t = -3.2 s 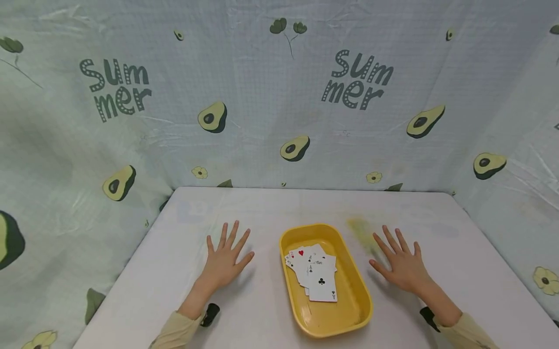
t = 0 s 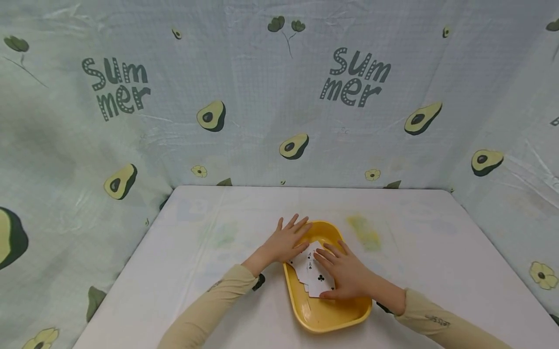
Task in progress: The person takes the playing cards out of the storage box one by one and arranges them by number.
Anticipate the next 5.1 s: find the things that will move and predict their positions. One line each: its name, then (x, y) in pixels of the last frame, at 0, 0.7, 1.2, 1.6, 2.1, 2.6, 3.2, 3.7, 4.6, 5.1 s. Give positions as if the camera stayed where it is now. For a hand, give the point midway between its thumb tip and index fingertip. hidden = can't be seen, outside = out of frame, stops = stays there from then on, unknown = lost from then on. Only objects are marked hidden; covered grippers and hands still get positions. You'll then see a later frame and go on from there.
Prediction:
ace of clubs playing card: (321, 278) (323, 273) (320, 277) (320, 279) (320, 277) (326, 270) (333, 259) (341, 246) (358, 218) (360, 209)
right hand: (312, 274) (315, 273) (316, 277) (317, 282) (314, 278) (321, 271) (331, 260) (341, 248) (358, 221) (360, 212)

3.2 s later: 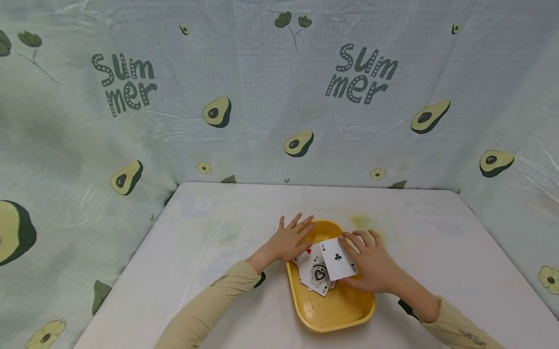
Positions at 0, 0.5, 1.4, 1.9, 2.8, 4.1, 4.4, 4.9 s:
ace of clubs playing card: (338, 258) (345, 244) (364, 217) (366, 208) stops
right hand: (336, 258) (346, 246) (364, 220) (365, 211) stops

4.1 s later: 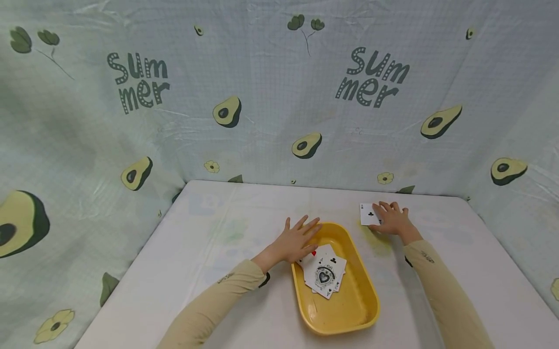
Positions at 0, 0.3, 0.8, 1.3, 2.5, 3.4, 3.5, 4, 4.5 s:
right hand: (368, 215) (368, 215) (369, 215) (362, 214) (338, 244) (322, 266) (322, 269) (320, 277) (320, 280)

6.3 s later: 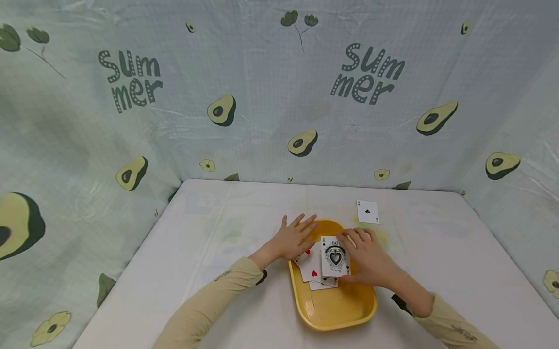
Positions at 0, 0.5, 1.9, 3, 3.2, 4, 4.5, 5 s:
ace of spades playing card: (335, 257) (346, 248) (376, 227) (400, 217) (401, 218) (397, 217) stops
right hand: (334, 257) (345, 249) (379, 229) (403, 220) (403, 219) (398, 218) stops

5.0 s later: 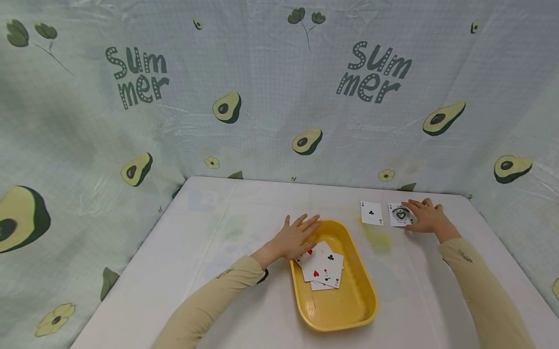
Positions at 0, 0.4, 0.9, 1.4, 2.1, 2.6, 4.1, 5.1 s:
right hand: (400, 216) (401, 215) (394, 215) (385, 223) (371, 236) (355, 248) (318, 263) (318, 273)

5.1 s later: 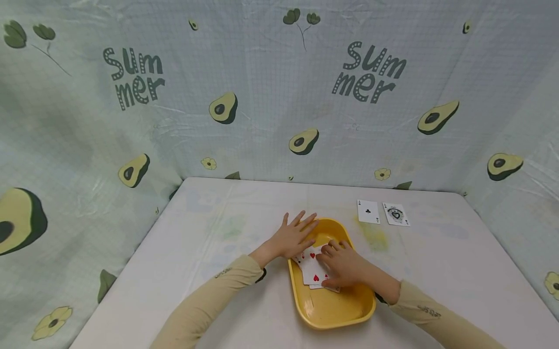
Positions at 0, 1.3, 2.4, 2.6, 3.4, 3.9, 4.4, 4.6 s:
two of hearts playing card: (315, 267) (328, 269) (348, 255) (353, 252) (372, 238) stops
right hand: (315, 272) (328, 274) (350, 260) (355, 256) (373, 243) stops

